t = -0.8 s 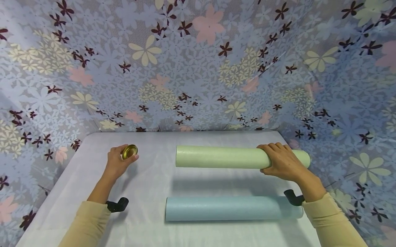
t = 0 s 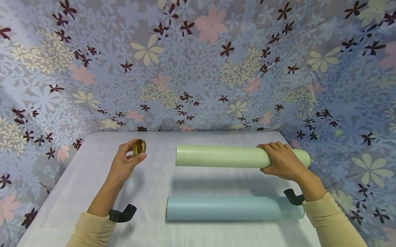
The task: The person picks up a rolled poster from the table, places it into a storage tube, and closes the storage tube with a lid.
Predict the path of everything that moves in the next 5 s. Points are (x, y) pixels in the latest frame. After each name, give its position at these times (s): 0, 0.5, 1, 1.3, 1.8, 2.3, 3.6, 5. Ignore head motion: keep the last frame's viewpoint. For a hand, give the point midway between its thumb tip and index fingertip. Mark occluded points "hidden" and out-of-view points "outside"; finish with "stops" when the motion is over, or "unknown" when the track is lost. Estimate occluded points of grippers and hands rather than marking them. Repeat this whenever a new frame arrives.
gold metal lid: (140, 148) (149, 150) (162, 153) (167, 155) (171, 155) (172, 156) (174, 159) (176, 159)
left hand: (148, 146) (158, 148) (169, 152) (173, 153) (177, 155) (179, 155) (179, 158) (181, 152)

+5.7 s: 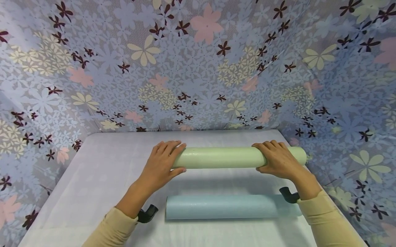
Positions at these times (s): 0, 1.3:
light green storage tube: (238, 157) (229, 168)
left hand: (191, 157) (188, 168)
right hand: (258, 158) (247, 167)

